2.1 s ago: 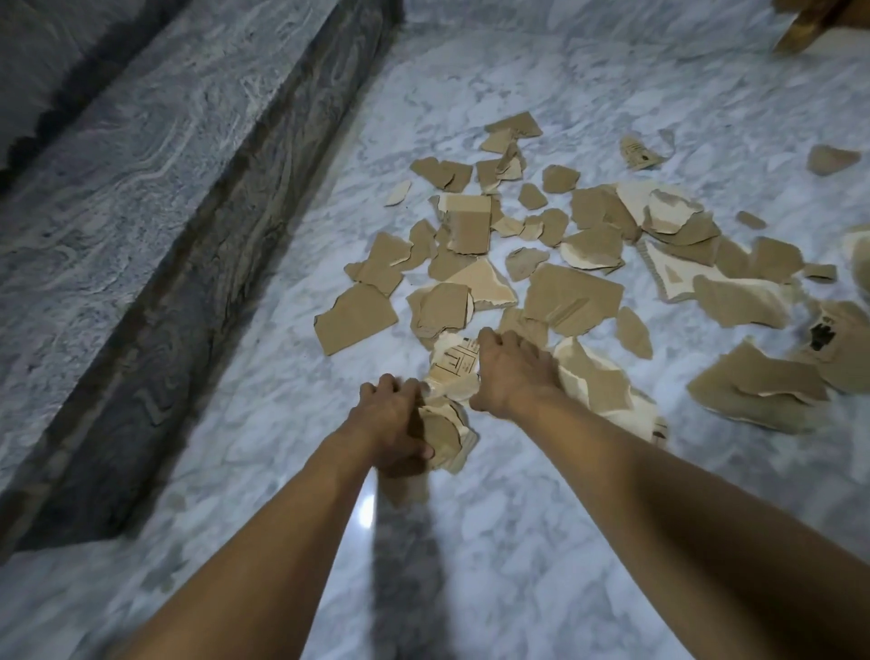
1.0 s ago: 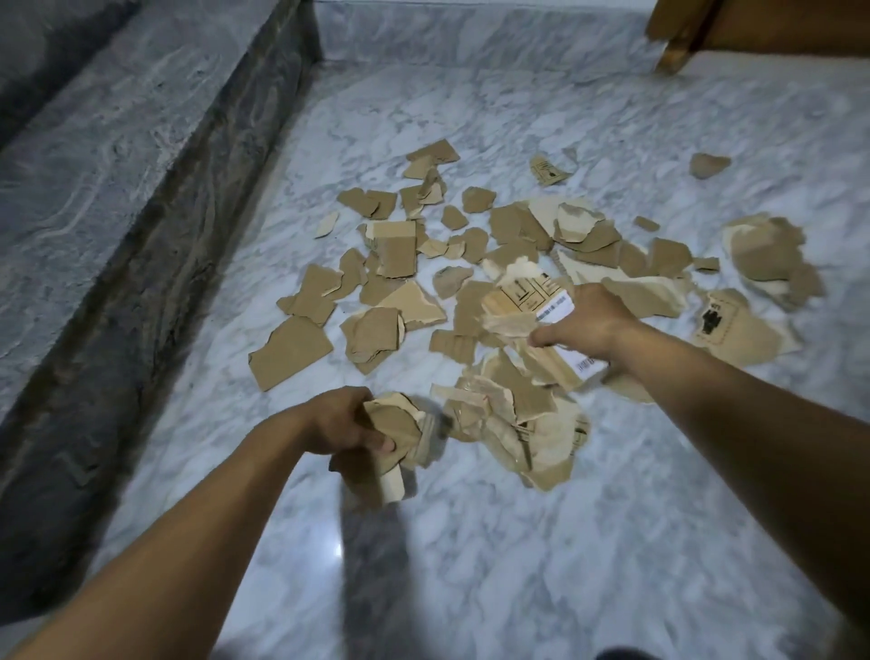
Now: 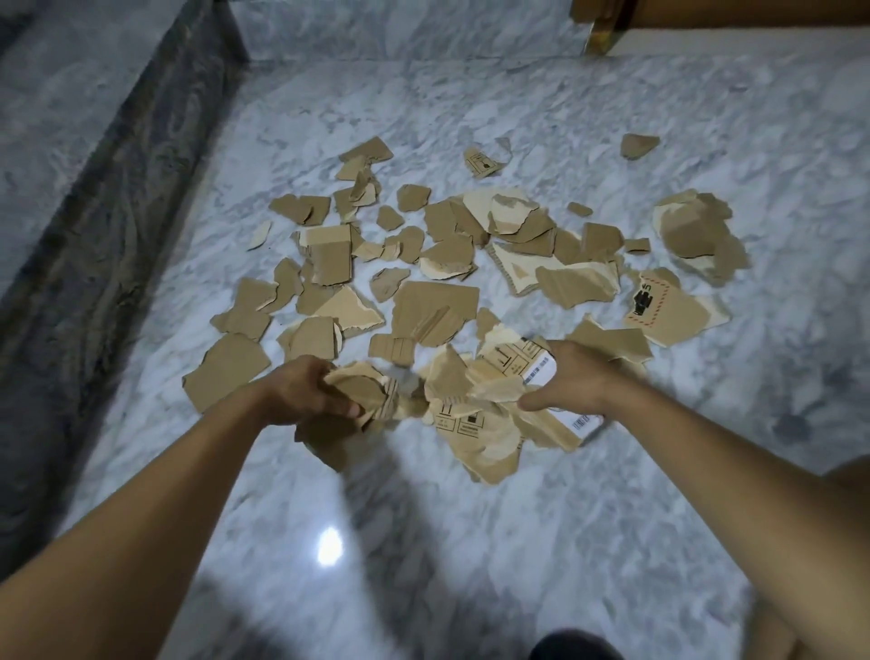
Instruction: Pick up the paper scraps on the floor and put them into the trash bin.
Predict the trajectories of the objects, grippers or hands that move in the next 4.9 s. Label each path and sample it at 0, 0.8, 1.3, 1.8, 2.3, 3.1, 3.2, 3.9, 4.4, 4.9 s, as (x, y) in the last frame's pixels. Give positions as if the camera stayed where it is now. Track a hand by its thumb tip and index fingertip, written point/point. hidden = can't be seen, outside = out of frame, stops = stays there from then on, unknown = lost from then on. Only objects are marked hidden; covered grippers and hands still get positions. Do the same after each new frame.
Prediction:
bunch of brown cardboard scraps: (351, 408) (361, 409) (369, 425) (396, 415) (449, 419) (465, 409) (474, 420) (479, 439) (486, 442) (434, 392)
cardboard scraps with barcode label: (527, 381) (476, 439) (445, 440) (532, 409) (523, 430) (535, 413) (544, 418) (541, 430) (547, 436) (575, 450)
left hand: (361, 411)/(351, 399) (370, 408)/(354, 394) (383, 422)/(371, 411) (400, 417)/(390, 402) (454, 417)/(456, 373) (461, 418)/(462, 374) (465, 425)/(470, 381) (473, 438)/(477, 390) (481, 444)/(496, 411) (454, 386)/(437, 354)
right hand: (520, 403)/(527, 369) (485, 467)/(478, 400) (461, 478)/(465, 400) (537, 448)/(544, 395) (542, 460)/(539, 408) (531, 443)/(554, 385) (539, 440)/(571, 395) (527, 449)/(574, 420) (526, 450)/(580, 423) (550, 431)/(625, 420)

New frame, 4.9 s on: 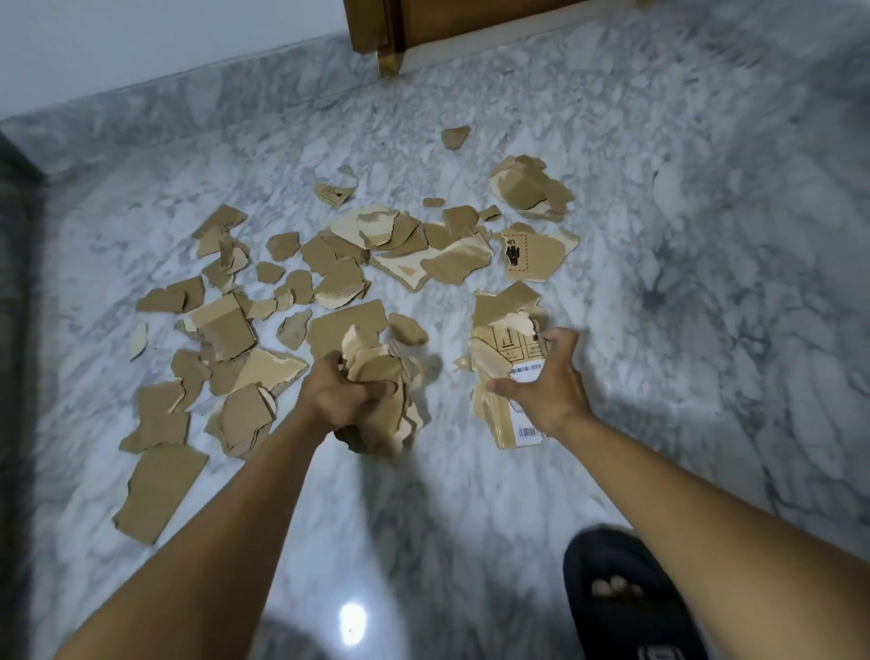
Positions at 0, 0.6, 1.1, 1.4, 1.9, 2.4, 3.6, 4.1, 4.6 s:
bunch of brown cardboard scraps: (379, 399) (783, 302) hidden hidden hidden hidden hidden hidden hidden
cardboard scraps with barcode label: (510, 381) outside hidden hidden hidden hidden hidden hidden hidden
left hand: (393, 384)/(367, 366) (757, 276)/(793, 301) unknown
right hand: (487, 381)/(537, 343) (805, 322)/(778, 310) unknown

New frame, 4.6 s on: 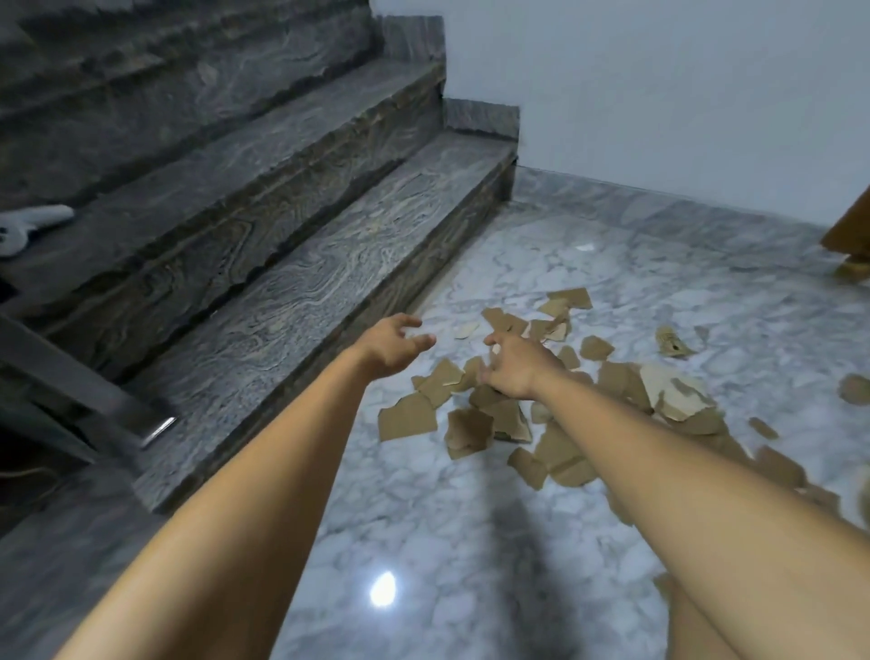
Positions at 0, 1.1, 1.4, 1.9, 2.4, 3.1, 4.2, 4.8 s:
stack of flat brown cardboard scraps: (406, 418) (413, 411) (402, 414) (448, 404) (436, 416) (465, 381) (441, 353) (485, 371)
bunch of tan and cream cardboard scraps: (468, 431) (449, 436) (454, 430) (489, 432) (488, 441) (481, 424) (477, 438) (552, 403)
left hand: (436, 336)/(420, 324) (413, 429)/(398, 398) (403, 423)/(392, 412) (451, 403)/(440, 391) (437, 417)/(427, 415) (468, 399)/(458, 364) (446, 366)/(442, 349) (486, 378)/(482, 377)
right hand: (478, 371)/(485, 338) (460, 446)/(465, 415) (464, 435)/(466, 417) (492, 445)/(510, 408) (485, 446)/(504, 420) (484, 438)/(492, 415) (487, 444)/(468, 408) (552, 419)/(576, 390)

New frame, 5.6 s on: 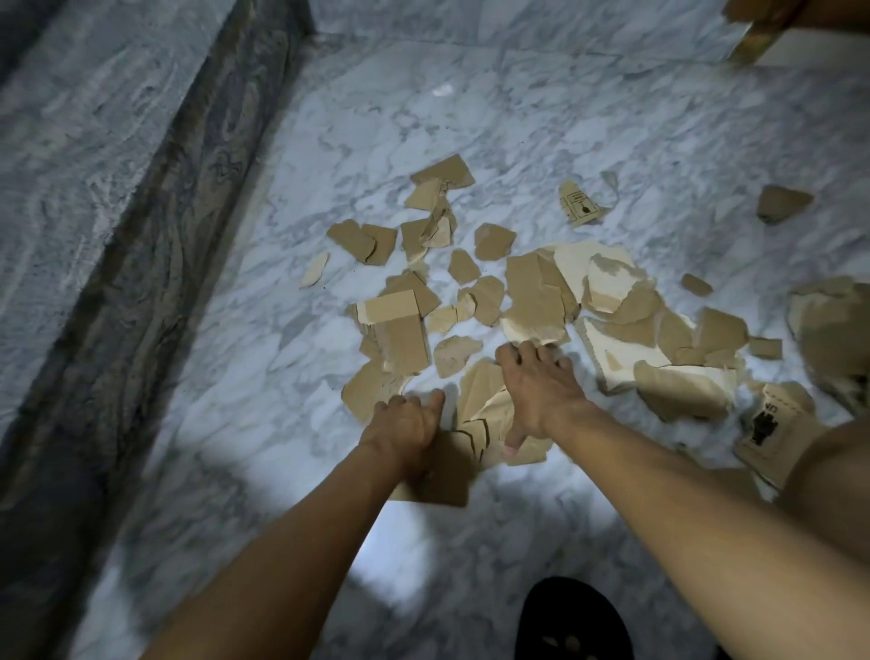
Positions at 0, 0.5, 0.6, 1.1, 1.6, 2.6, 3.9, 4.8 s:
stack of flat brown cardboard scraps: (439, 467) (398, 406) (384, 394) (385, 410) (281, 402) (400, 364) (400, 378) (417, 312)
bunch of tan and cream cardboard scraps: (495, 419) (491, 383) (483, 366) (440, 383) (456, 372) (514, 399) (459, 321) (493, 370)
left hand: (429, 458)/(435, 392) (396, 412)/(388, 377) (381, 400)/(361, 367) (392, 410)/(374, 366) (292, 402)/(291, 379) (412, 371)/(380, 327) (399, 392)/(397, 338) (424, 325)/(407, 277)
right hand: (510, 452)/(507, 366) (499, 425)/(501, 341) (495, 406)/(494, 318) (457, 405)/(448, 345) (465, 402)/(462, 337) (521, 424)/(531, 352) (468, 345)/(461, 305) (513, 382)/(523, 358)

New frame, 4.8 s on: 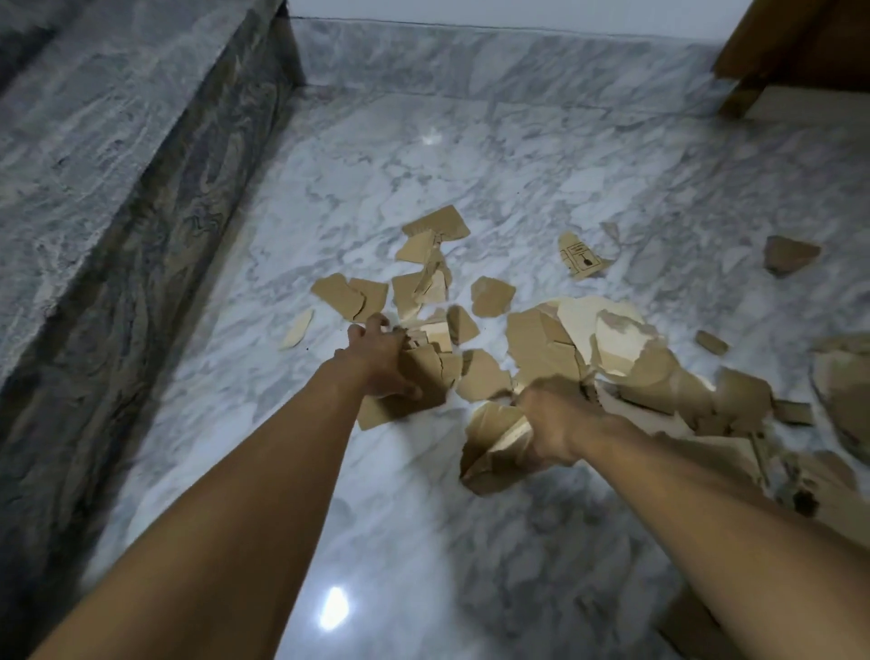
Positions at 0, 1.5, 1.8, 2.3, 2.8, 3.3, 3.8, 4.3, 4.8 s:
stack of flat brown cardboard scraps: (412, 377) (785, 577) hidden hidden hidden hidden hidden hidden hidden
bunch of tan and cream cardboard scraps: (498, 445) outside hidden hidden hidden hidden hidden hidden hidden
left hand: (420, 395)/(401, 339) outside/(853, 536) unknown
right hand: (522, 464)/(531, 433) outside/(869, 585) unknown

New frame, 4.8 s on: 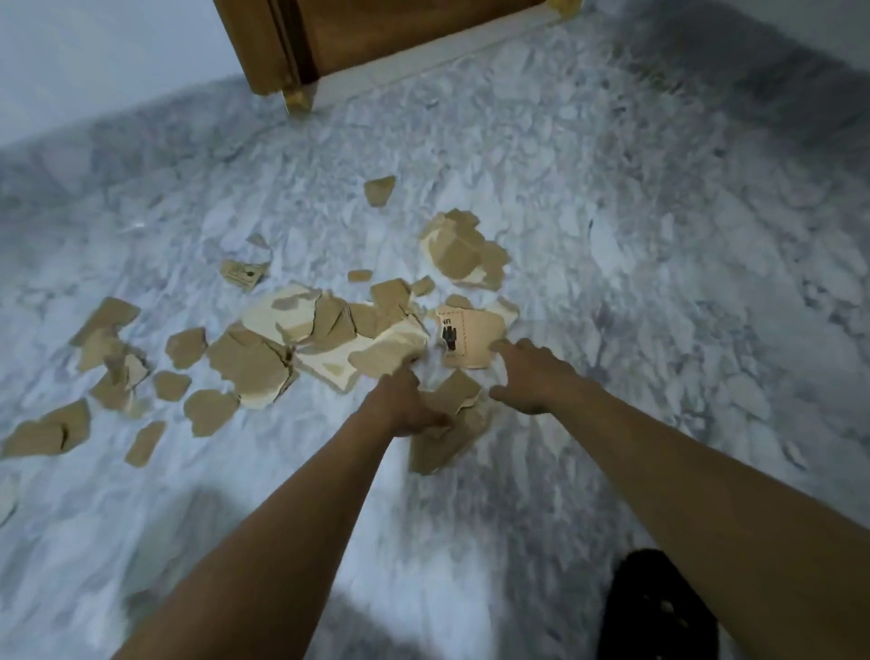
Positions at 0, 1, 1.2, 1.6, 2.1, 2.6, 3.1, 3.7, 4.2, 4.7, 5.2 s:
bunch of wide torn cardboard scraps: (450, 422) (431, 387) (406, 363) (394, 366) (404, 365) (357, 384) (399, 349) (433, 346) (417, 337) (426, 353) (423, 358)
cardboard scraps with black and red print: (470, 336) (512, 314) (498, 337) (474, 356) (499, 363) (455, 353) (500, 320) (471, 293) (499, 275) (487, 315) (498, 298)
left hand: (456, 423)/(410, 371) (428, 380)/(422, 381) (402, 367)/(398, 356) (398, 360)/(395, 337) (409, 358)/(395, 329) (367, 377)/(344, 344) (410, 341)/(395, 337) (436, 343)/(426, 303) (414, 334)/(409, 323) (438, 356)/(426, 332) (432, 362)/(423, 351)
right hand: (486, 390)/(495, 341) (498, 321)/(521, 282) (478, 350)/(497, 300) (456, 373)/(477, 310) (485, 378)/(495, 363) (436, 364)/(473, 322) (474, 336)/(494, 314) (459, 306)/(468, 269) (489, 280)/(491, 249) (488, 328)/(470, 271) (490, 314)/(500, 287)

